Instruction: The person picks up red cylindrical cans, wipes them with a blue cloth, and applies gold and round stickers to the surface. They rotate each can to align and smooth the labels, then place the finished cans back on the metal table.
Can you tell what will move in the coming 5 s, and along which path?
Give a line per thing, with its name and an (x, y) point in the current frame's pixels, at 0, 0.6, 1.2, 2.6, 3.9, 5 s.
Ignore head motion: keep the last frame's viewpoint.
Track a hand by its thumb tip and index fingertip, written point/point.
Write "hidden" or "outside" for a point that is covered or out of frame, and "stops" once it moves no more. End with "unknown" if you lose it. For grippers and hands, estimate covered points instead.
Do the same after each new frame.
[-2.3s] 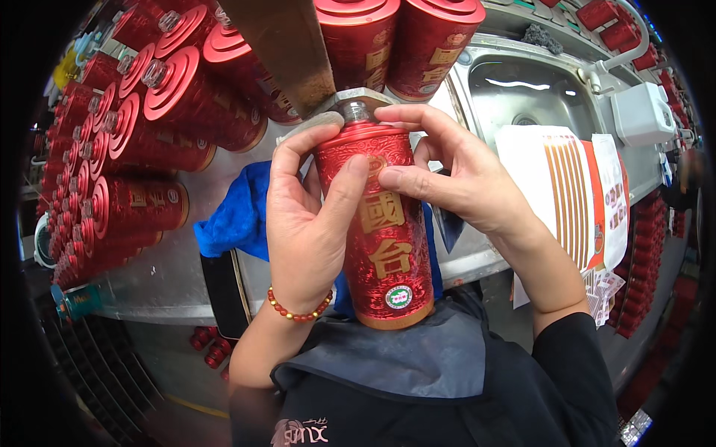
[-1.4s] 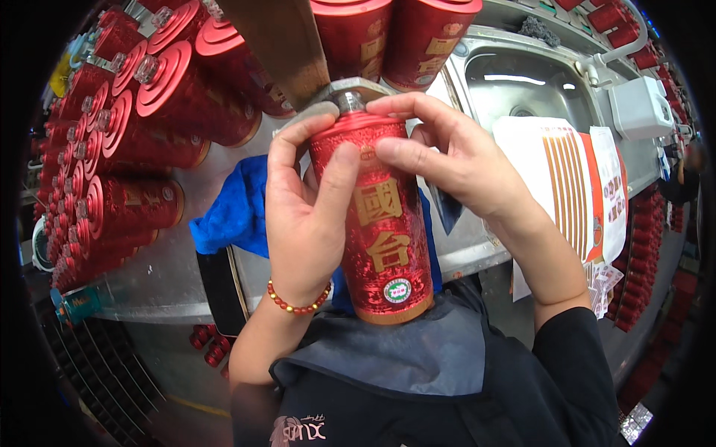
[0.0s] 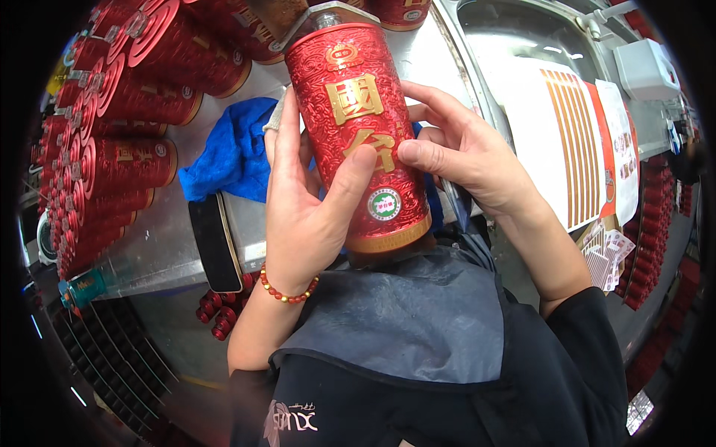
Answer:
blue plastic scraper: (459, 203) (466, 227) (460, 226) (464, 221) (462, 218) (393, 75)
left hand: (368, 147)/(304, 88) (384, 196)/(310, 111) (387, 199)/(310, 109) (379, 199)/(308, 114) (386, 203)/(312, 118) (375, 156)/(295, 91)
right hand: (394, 150)/(390, 90) (395, 190)/(398, 93) (393, 205)/(397, 93) (394, 203)/(400, 91) (397, 175)/(395, 93) (381, 93)/(374, 62)

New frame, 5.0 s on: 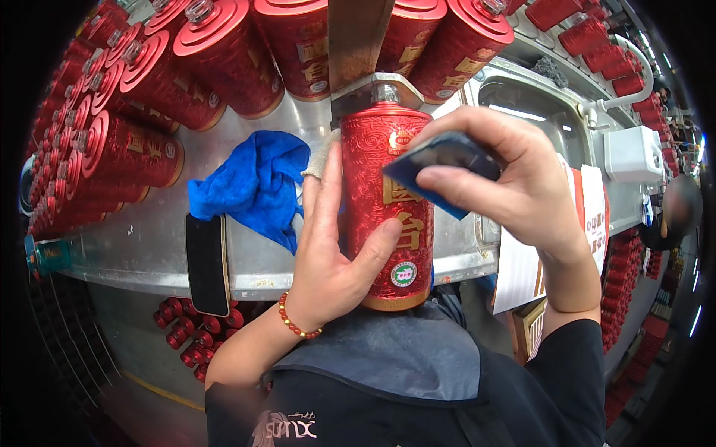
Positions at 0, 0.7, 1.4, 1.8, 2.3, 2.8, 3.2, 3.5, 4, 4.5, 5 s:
blue plastic scraper: (439, 168) (462, 77) (392, 262) (387, 297) (459, 167) (395, 259) (479, 134) (496, 207) (466, 239) stops
left hand: (397, 226)/(334, 144) (399, 229)/(336, 145) (409, 294)/(354, 181) (411, 292)/(351, 177) (410, 299)/(346, 176) (409, 296)/(349, 174) (404, 304)/(346, 171) (406, 257)/(339, 156) (388, 252)/(335, 153) (400, 259)/(340, 155) (407, 256)/(335, 156)
right hand: (426, 181)/(425, 150) (430, 119)/(421, 99) (413, 276)/(383, 270) (416, 281)/(385, 278) (457, 180)/(441, 157) (423, 267)/(400, 257) (456, 149)/(456, 122) (492, 208)/(493, 179) (468, 247)/(463, 214) (460, 251)/(464, 210) (462, 256)/(467, 221)

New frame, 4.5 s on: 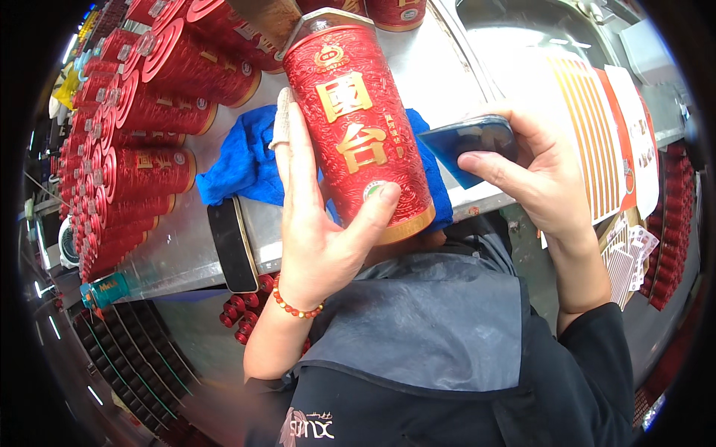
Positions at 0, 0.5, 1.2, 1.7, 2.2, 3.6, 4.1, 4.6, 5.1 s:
red bottle with gold characters: (356, 129) (359, 130) (370, 144) (380, 129) (378, 142) (351, 109) (353, 113) (365, 132) (367, 182)
crumpled blue cloth: (242, 160) (242, 160) (242, 160) (242, 160) (242, 160) (333, 172) (396, 235) (250, 216) (250, 216)
blue plastic scraper: (468, 145) (465, 147) (368, 116) (341, 153) (395, 16) (553, 91) (504, 37) (373, 279) (535, 96)
left hand: (394, 191)/(298, 102) (395, 183)/(296, 105) (432, 236)/(303, 122) (431, 246)/(300, 120) (436, 256)/(301, 123) (440, 231)/(455, 187) (395, 240)/(409, 217) (251, 126)/(281, 98) (316, 92)/(340, 79)
right hand: (463, 166)/(456, 119) (462, 170)/(455, 126) (386, 121)/(342, 108) (378, 132)/(323, 126) (395, 37)/(361, 16) (533, 102)/(541, 72) (481, 57)/(480, 30) (413, 244)/(382, 239) (513, 152)/(478, 92)

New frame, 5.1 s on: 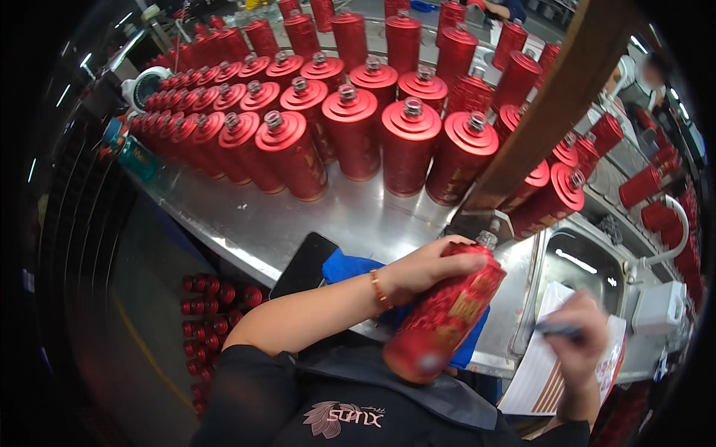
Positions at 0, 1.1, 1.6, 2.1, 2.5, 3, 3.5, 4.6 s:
red bottle with gold characters: (445, 313) (340, 170) stops
plain red embossed bottle: hidden (601, 136) (622, 299) (466, 302) (473, 290) stops
blue plastic scraper: (559, 330) (588, 113) (677, 286) (519, 308) (556, 300) (588, 308) (595, 402) (496, 396)
gold sticker strip: hidden hidden hidden hidden (561, 369) (565, 346) (539, 391) (449, 352)
left hand: (481, 261)/(479, 249) (336, 210)/(276, 152) (577, 374)/(609, 176) (483, 296)/(468, 243) (477, 279)/(468, 237) (445, 264)/(453, 219) (528, 407)/(554, 386) (435, 345)/(433, 342)
right hand: (534, 347)/(542, 317) (583, 73)/(592, 75) (657, 192)/(644, 185) (490, 273)/(495, 258) (539, 265)/(537, 246) (580, 291)/(581, 284) (574, 394)/(579, 389) (467, 364)/(476, 361)

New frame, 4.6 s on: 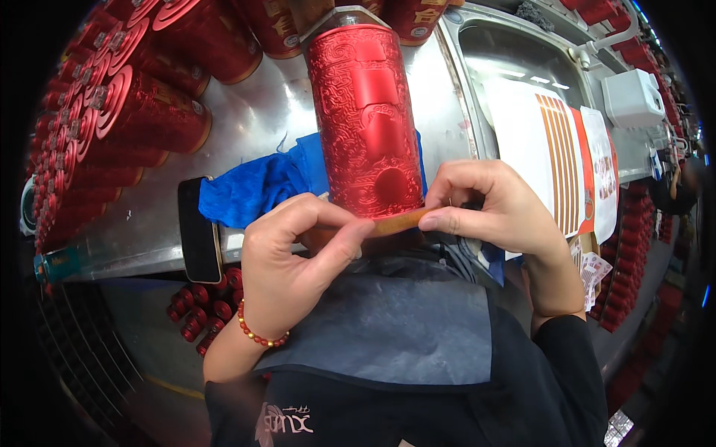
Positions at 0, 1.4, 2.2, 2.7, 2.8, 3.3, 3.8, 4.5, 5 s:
blue plastic scraper: (490, 257) (492, 254) (493, 254) (493, 254) (493, 254) (494, 253) (493, 254) (487, 251) (481, 245)
gold sticker strip: (397, 222) (387, 230) (383, 231) (377, 230) (377, 231) (379, 232) (379, 232) (386, 231) (412, 229)
left hand: (358, 229)/(353, 227) (347, 232)/(333, 235) (343, 231)/(328, 234) (341, 229)/(325, 234) (342, 230)/(325, 234) (340, 231)/(325, 233) (341, 229)/(326, 232) (349, 228)/(331, 230) (354, 226)/(335, 232)

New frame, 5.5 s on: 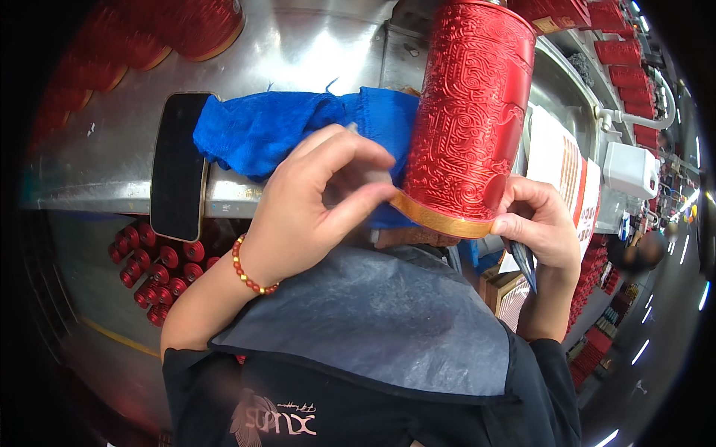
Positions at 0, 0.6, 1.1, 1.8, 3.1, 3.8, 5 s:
plain red embossed bottle: (468, 117) (484, 109) (474, 114) (463, 109) (438, 112) (461, 112) (452, 118)
blue plastic scraper: (522, 260) (515, 247) (512, 240) (508, 245) (509, 255) (523, 268) (508, 259)
gold sticker strip: (441, 221) (470, 220) (470, 218) hidden (435, 226) (459, 224) (451, 223)
left hand: (384, 197)/(381, 169) (445, 234)/(459, 158) (398, 254)/(424, 237) (448, 245)/(483, 240) (418, 257)/(427, 213) (444, 204)/(482, 146) (450, 217)/(425, 96)
right hand: (485, 226)/(501, 225) (485, 210)/(494, 209) (482, 207)/(486, 205) (478, 209)/(481, 206) (465, 221)/(475, 220) (480, 235)/(488, 231) (467, 217)/(476, 218)

